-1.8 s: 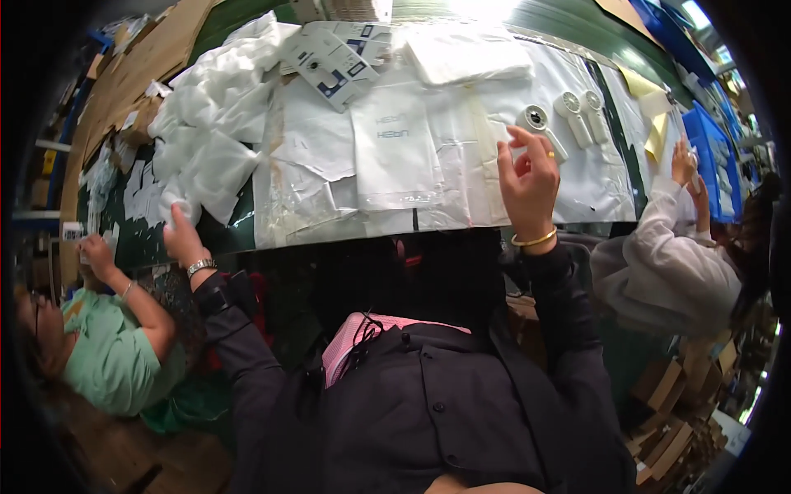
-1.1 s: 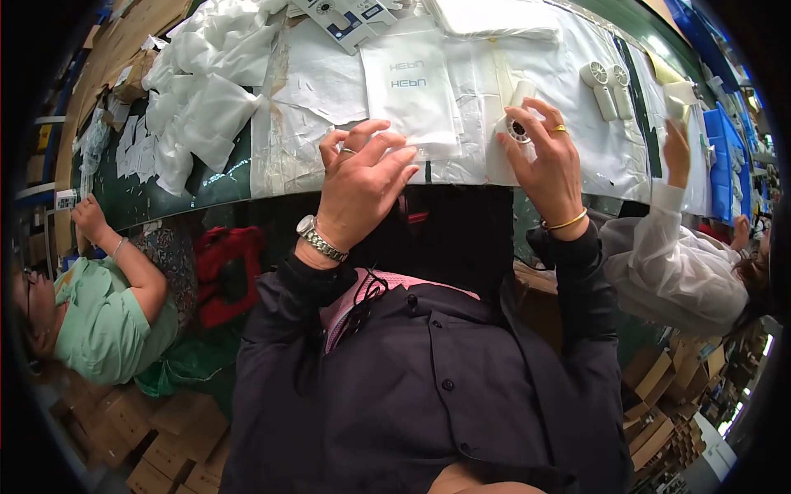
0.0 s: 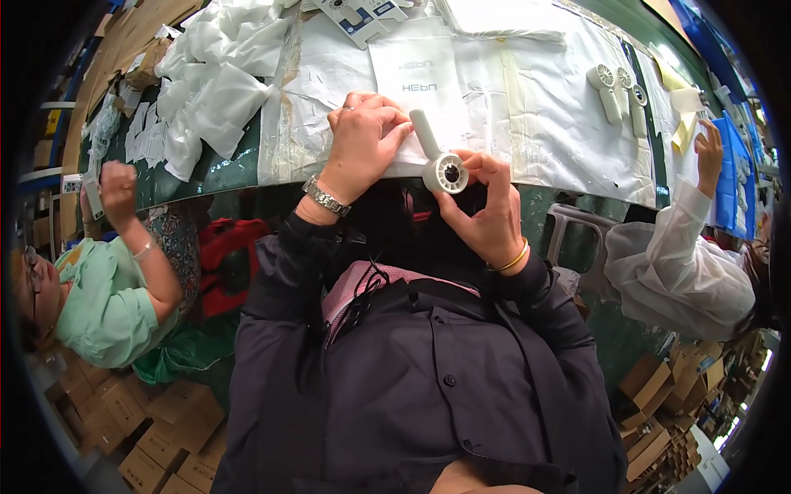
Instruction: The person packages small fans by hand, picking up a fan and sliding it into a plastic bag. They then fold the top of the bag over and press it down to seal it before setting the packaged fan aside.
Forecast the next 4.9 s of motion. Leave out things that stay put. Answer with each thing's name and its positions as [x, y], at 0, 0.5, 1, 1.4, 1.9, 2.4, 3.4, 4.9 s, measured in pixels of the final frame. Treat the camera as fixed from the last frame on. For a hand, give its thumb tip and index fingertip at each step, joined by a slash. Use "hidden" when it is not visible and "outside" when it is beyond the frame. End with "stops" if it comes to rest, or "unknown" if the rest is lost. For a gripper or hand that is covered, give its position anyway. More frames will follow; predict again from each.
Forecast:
small white handheld fan: [438, 158] [442, 163] [437, 137] [432, 131] [430, 122] [428, 99] [419, 97] [419, 100]
frosted plastic bag: [423, 104] [424, 102] [429, 106] [427, 105] [425, 103] [413, 106] [423, 124] [420, 115]
left hand: [408, 129]/[404, 124] [420, 124]/[420, 117] [401, 162]/[399, 151] [414, 163]/[421, 172] [411, 164]/[418, 175] [413, 169]/[415, 187] [395, 184]/[395, 197] [396, 171]/[398, 197]
right hand: [440, 188]/[467, 159] [438, 196]/[462, 148] [431, 171]/[455, 115] [425, 164]/[454, 112] [431, 156]/[444, 116] [436, 106]/[442, 83] [464, 185]/[470, 175] [399, 195]/[408, 184]

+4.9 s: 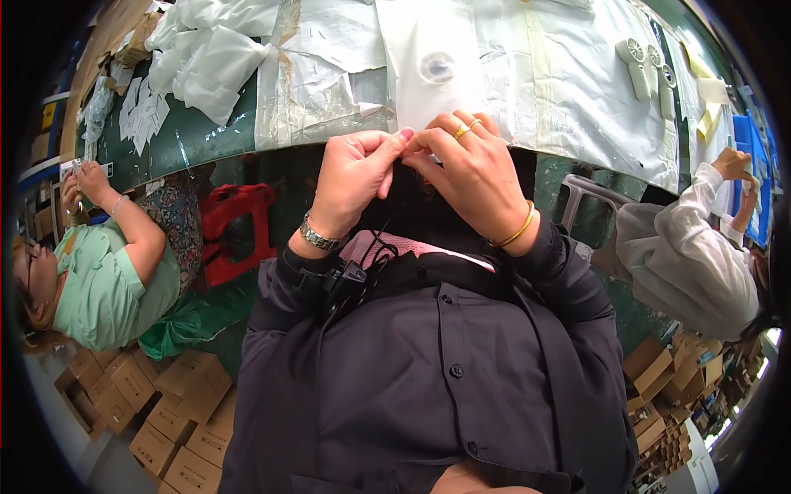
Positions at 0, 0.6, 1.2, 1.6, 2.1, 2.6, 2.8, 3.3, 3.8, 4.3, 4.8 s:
small white handheld fan: [434, 56] [425, 72] [425, 69] [424, 71] [427, 80] [423, 79] [419, 76] [437, 69] [165, 131] [179, 121] [180, 126]
frosted plastic bag: [435, 72] [425, 84] [421, 96] [423, 84] [428, 62] [427, 62] [424, 57] [440, 61] [164, 129] [179, 121] [180, 125]
left hand: [407, 132]/[409, 160] [390, 133]/[387, 161] [362, 133]/[372, 107] [384, 133]/[396, 126] [399, 94]/[388, 106] [396, 86]/[379, 96] [416, 92]/[378, 75] [454, 106]/[421, 68] [182, 127]/[175, 127] [186, 114]/[180, 118] [186, 138]/[165, 145]
right hand: [411, 158]/[421, 147] [474, 170]/[489, 167] [492, 161]/[493, 138] [456, 146]/[444, 131] [456, 86]/[475, 117] [453, 89]/[471, 97] [454, 90]/[467, 83] [466, 91]/[467, 85] [465, 89]/[469, 86] [472, 96]/[478, 87] [628, 75]/[651, 75]

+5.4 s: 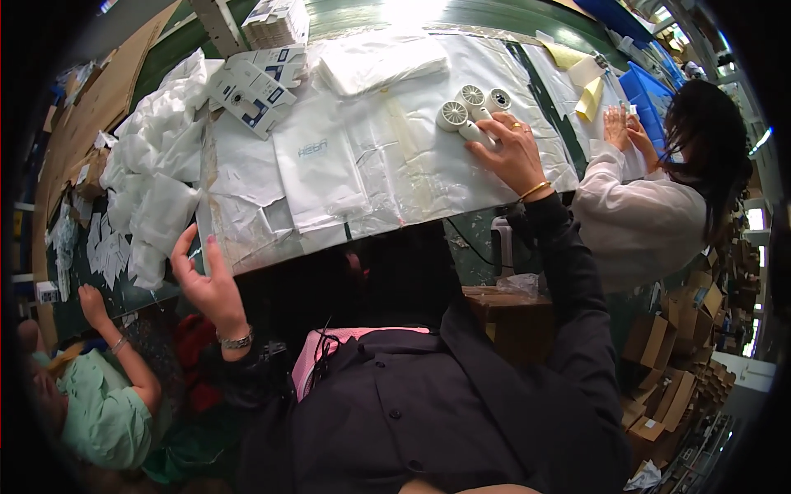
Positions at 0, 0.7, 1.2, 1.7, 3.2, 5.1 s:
small white handheld fan: [465, 125] [416, 166] [421, 189] [422, 185] [347, 219] [354, 214]
small white handheld fan: [478, 105] [439, 132] stops
small white handheld fan: [502, 106] [465, 122] stops
left hand: [206, 238]/[190, 226] [336, 243]/[330, 224] [318, 220]/[313, 208] [317, 220]/[315, 210] [311, 207]/[310, 203] [309, 203]/[305, 201]
right hand: [469, 146]/[478, 124] [397, 181]/[404, 146] [400, 205]/[418, 168] [405, 210]/[418, 180] [353, 251]/[370, 209] [345, 254]/[363, 217]

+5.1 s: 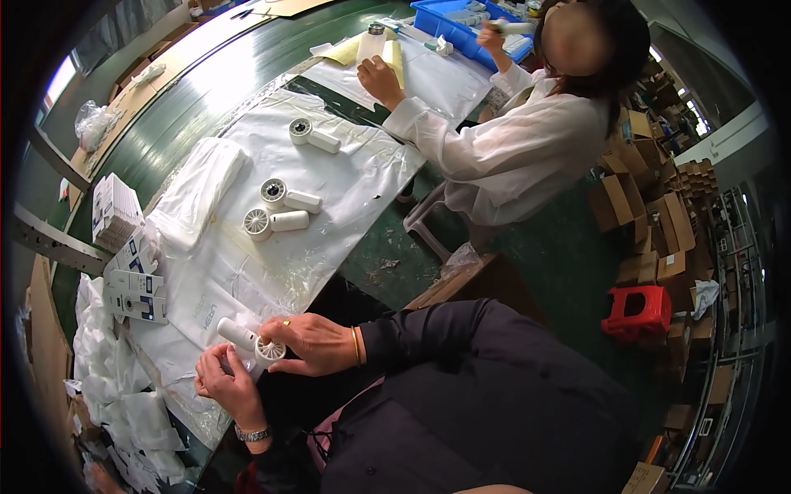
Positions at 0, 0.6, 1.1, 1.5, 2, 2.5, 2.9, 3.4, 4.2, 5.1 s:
small white handheld fan: [256, 342] [254, 345] [254, 345] [254, 345] [255, 345] [256, 344] [256, 343] [256, 344] hidden [278, 358]

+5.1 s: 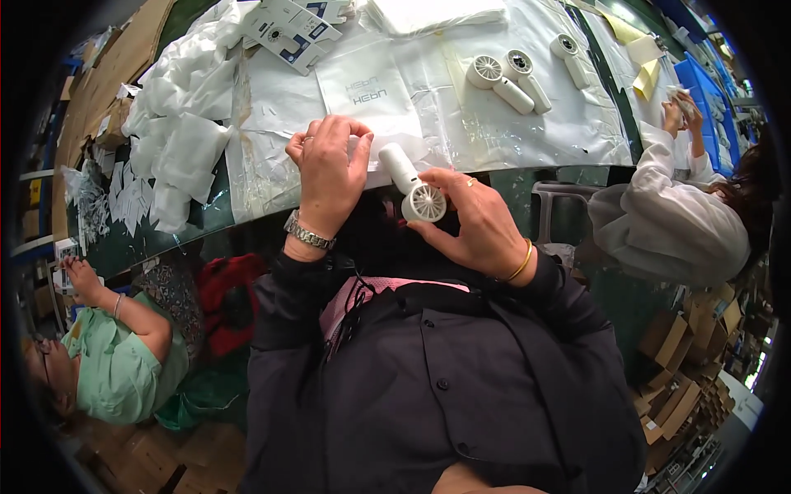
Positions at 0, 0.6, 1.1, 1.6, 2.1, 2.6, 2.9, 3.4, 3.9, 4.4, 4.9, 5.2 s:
small white handheld fan: [413, 188] [403, 149] [390, 142] [390, 132] [380, 119] [373, 110] [371, 104] [368, 107] [368, 105] [367, 107] [368, 104] [363, 114]
frosted plastic bag: [370, 114] [385, 125] [381, 125] [380, 128] [372, 127] [376, 125] [374, 134] [373, 134] [371, 130] [373, 133] [376, 131] [371, 137]
left hand: [369, 139]/[365, 137] [386, 158]/[381, 138] [400, 180]/[401, 173] [386, 176]/[401, 186] [386, 178]/[400, 192] [358, 157]/[363, 169] [367, 181]/[377, 201] [351, 186]/[357, 204] [352, 187]/[353, 209] [348, 186]/[353, 208] [351, 185]/[356, 207] [356, 189]/[359, 211]
right hand: [417, 223]/[427, 173] [394, 183]/[409, 135] [391, 174]/[408, 133] [396, 164]/[404, 126] [394, 139]/[388, 106] [411, 146]/[403, 119] [411, 170]/[405, 154] [423, 172]/[422, 157] [419, 177]/[419, 160] stops

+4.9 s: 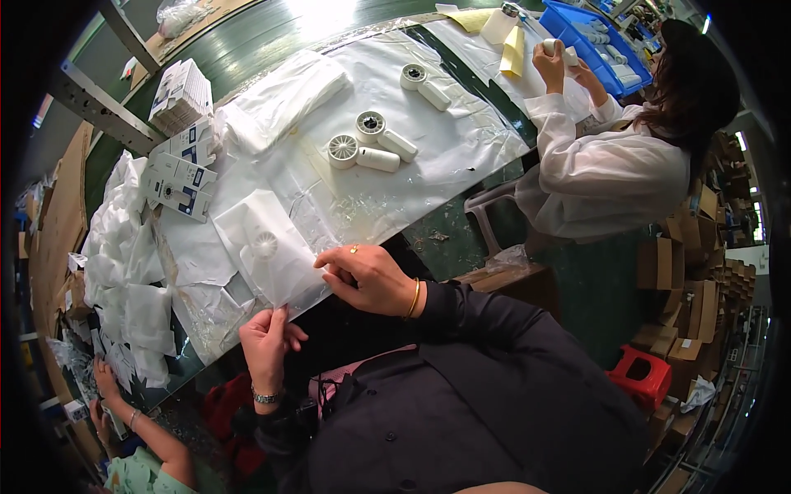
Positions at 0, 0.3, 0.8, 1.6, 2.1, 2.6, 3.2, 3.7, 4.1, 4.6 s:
small white handheld fan: [260, 233] [259, 244] [264, 234] [266, 234] [263, 237] [265, 235] [265, 234] [265, 239] [265, 247] [267, 250]
frosted plastic bag: [274, 254] [273, 261] [276, 262] [274, 253] [271, 255] [272, 256] [270, 252] [275, 262] [278, 271] [273, 260]
left hand: [280, 305]/[292, 321] [285, 307]/[296, 322] [281, 298]/[295, 314] [279, 295]/[300, 317] [278, 295]/[301, 314] [275, 294]/[293, 321] [282, 294]/[303, 317] [276, 303]/[290, 331] [254, 322]/[250, 313] [273, 301]/[270, 293]
right hand: [327, 278]/[319, 266] [327, 280]/[319, 268] [312, 300]/[307, 298] [297, 314]/[294, 310] [295, 317]/[295, 308] [300, 325]/[300, 316] [297, 315]/[298, 304] [336, 275]/[336, 270] [393, 236]/[383, 223] [320, 278]/[306, 277]

